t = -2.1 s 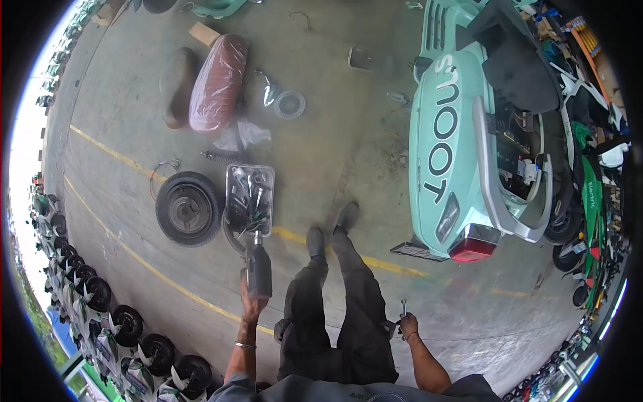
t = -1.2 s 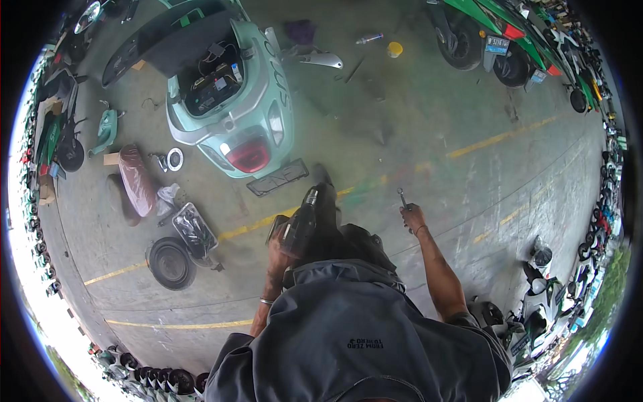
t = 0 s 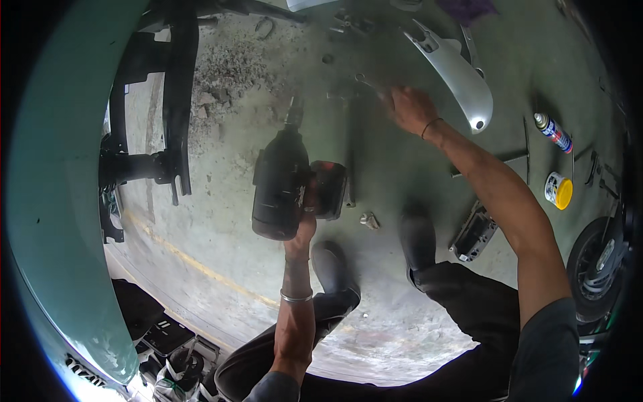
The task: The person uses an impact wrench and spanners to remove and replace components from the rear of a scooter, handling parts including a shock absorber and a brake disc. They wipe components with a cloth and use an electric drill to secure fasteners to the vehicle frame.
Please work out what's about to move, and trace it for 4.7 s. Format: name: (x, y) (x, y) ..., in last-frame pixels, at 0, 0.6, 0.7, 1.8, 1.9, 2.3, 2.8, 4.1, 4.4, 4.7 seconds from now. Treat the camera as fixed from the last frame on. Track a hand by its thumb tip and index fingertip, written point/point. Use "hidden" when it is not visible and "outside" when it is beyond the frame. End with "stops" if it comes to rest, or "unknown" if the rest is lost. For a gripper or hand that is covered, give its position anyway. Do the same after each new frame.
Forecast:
black and red cordless impact wrench: (282, 181) (268, 190) (280, 181) (280, 172) stops
silver combination spanner: (376, 87) (390, 94) stops
small steel bolt: hidden hidden hidden (333, 24) (333, 24) (332, 20) hidden (160, 164) stops
left hand: (313, 185)/(309, 175) (304, 167)/(296, 157) (314, 168)/(305, 156) (115, 181)/(146, 139) (127, 171)/(136, 143) (148, 165)/(142, 153) (148, 160)/(138, 147) (107, 179)/(133, 131) (101, 186)/(136, 143) (112, 183)/(141, 141)
right hand: (385, 95)/(389, 84) (344, 68)/(346, 62) (353, 61)/(355, 55) (346, 31)/(342, 22) (347, 31)/(343, 21) (346, 29)/(343, 15) (216, 67)/(216, 68) (187, 193)/(189, 182) (182, 192)/(176, 176) (185, 192)/(176, 173)

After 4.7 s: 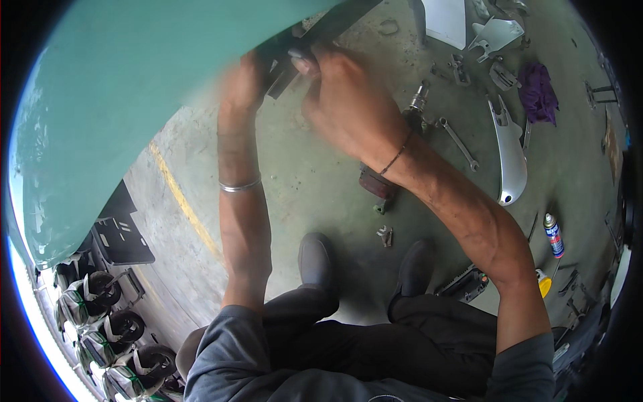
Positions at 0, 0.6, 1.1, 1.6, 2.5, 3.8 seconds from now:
left hand: (243, 22)/(280, 25) (277, 41)/(274, 27) (291, 35)/(279, 24) (246, 10)/(283, 15) (263, 28)/(274, 40) (222, 36)/(241, 30)
right hand: (305, 93)/(312, 70) (304, 91)/(309, 78) (296, 64)/(306, 85) (290, 74)/(296, 75) (281, 79)/(292, 79) (442, 71)/(444, 67)

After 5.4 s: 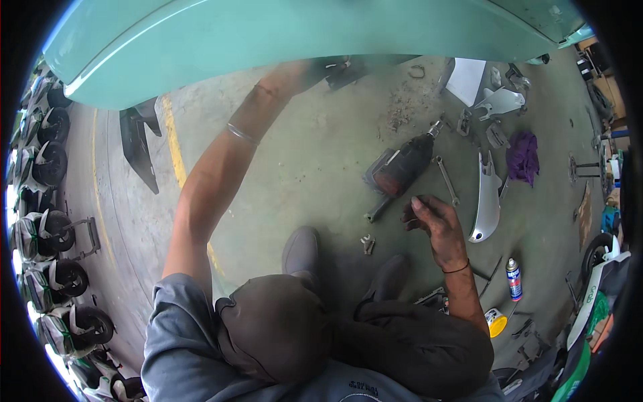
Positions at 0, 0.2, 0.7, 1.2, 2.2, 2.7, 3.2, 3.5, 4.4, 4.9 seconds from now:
left hand: (332, 36)/(345, 42) (334, 33)/(347, 42) (343, 37)/(347, 47) (348, 37)/(353, 41) (349, 36)/(352, 42) (349, 41)/(351, 43) (352, 39)/(353, 44) (348, 38)/(348, 44) (348, 33)/(352, 40) (347, 31)/(351, 38)

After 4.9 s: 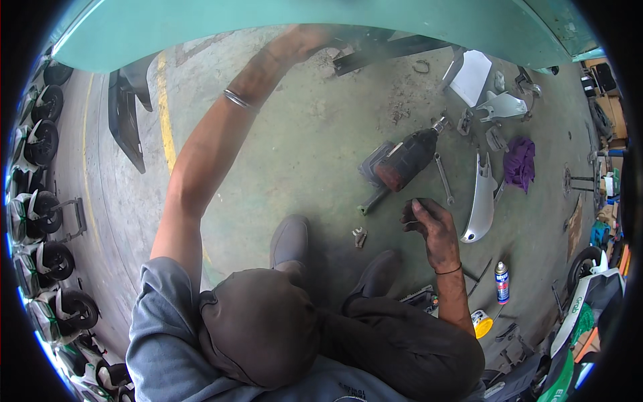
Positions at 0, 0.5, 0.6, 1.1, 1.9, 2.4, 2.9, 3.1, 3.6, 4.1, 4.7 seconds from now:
black and red cordless impact wrench: (406, 159) (406, 159) (406, 159) (406, 159) (406, 159) (406, 159) (406, 159) (406, 159) (406, 159) (414, 146) (433, 120)
silver combination spanner: (444, 179) (444, 179) (444, 179) (444, 179) (444, 179) (443, 177) (442, 183) (428, 200) (334, 187) (301, 55) (315, 48)
left hand: (361, 17)/(363, 25) (359, 17)/(362, 24) (360, 17)/(363, 24) (357, 18)/(361, 25) (345, 15)/(354, 18) (316, 36)/(328, 26) (305, 128)/(303, 123) (337, 174)/(334, 173) (338, 174)/(341, 180) (298, 66)/(307, 47) (320, 39)/(331, 27)
right hand: (419, 203)/(409, 206) (421, 202)/(410, 207) (420, 202)/(410, 207) (420, 203)/(410, 207) (429, 196)/(424, 199) (450, 196)/(457, 193) (440, 201)/(445, 202) (424, 223)/(422, 225) (374, 198)/(382, 196) (380, 156)/(392, 154) (387, 117)/(390, 115)

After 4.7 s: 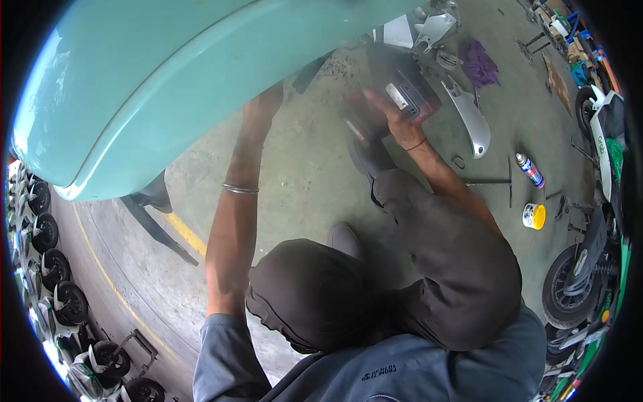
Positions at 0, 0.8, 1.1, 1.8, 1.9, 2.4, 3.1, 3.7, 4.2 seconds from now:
black and red cordless impact wrench: (402, 82) (407, 87) (396, 90) stops
silver combination spanner: (274, 82) (282, 69) (287, 67) (295, 65) (296, 66) (299, 70) hidden hidden hidden
left hand: (273, 72)/(274, 57) (292, 60)/(286, 48) (294, 63)/(290, 50) (298, 60)/(294, 48) (298, 58)/(294, 45) (301, 80)/(300, 67) (299, 76)/(298, 59) (300, 79)/(302, 61) (299, 80)/(302, 64)
right hand: (365, 101)/(366, 99) (373, 113)/(375, 112) (368, 113)/(370, 112) (368, 111)/(371, 110) (367, 110)/(370, 110) (368, 111)/(371, 110) (372, 110)/(372, 105) (372, 112)/(373, 108) (374, 111)/(372, 112)

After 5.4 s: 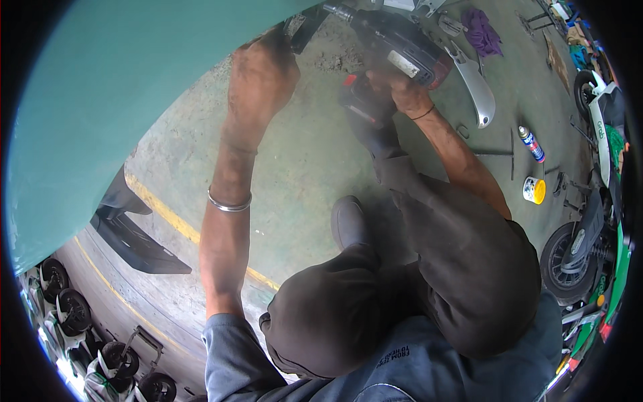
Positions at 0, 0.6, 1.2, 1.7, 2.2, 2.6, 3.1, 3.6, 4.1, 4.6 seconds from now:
black and red cordless impact wrench: (400, 49) (401, 42) (424, 79) (440, 84) stops
silver combination spanner: hidden (281, 26) (243, 33) (260, 134) (338, 49) (480, 39) (494, 54) (432, 35) (446, 64) (477, 55)
purple cloth: (481, 33) (481, 33) (481, 33) (481, 33) (492, 33) (542, 60) (472, 81) (512, 54) (500, 58) (500, 58)
left hand: (286, 38)/(290, 23) (282, 42)/(278, 32) (243, 54)/(240, 51) (261, 145)/(263, 148) (347, 63)/(333, 79) (481, 41)/(473, 54) (480, 69)/(491, 55) (430, 43)/(423, 49) (448, 67)/(434, 52) (410, 106)/(421, 62)
right hand: (370, 73)/(371, 76) (368, 73)/(369, 62) (379, 104)/(370, 86) (429, 86)/(420, 69) (504, 33)/(505, 36) (543, 79)/(543, 72) (486, 29)/(483, 41) (516, 49)/(518, 49) (457, 71)/(455, 61) (483, 61)/(484, 60)

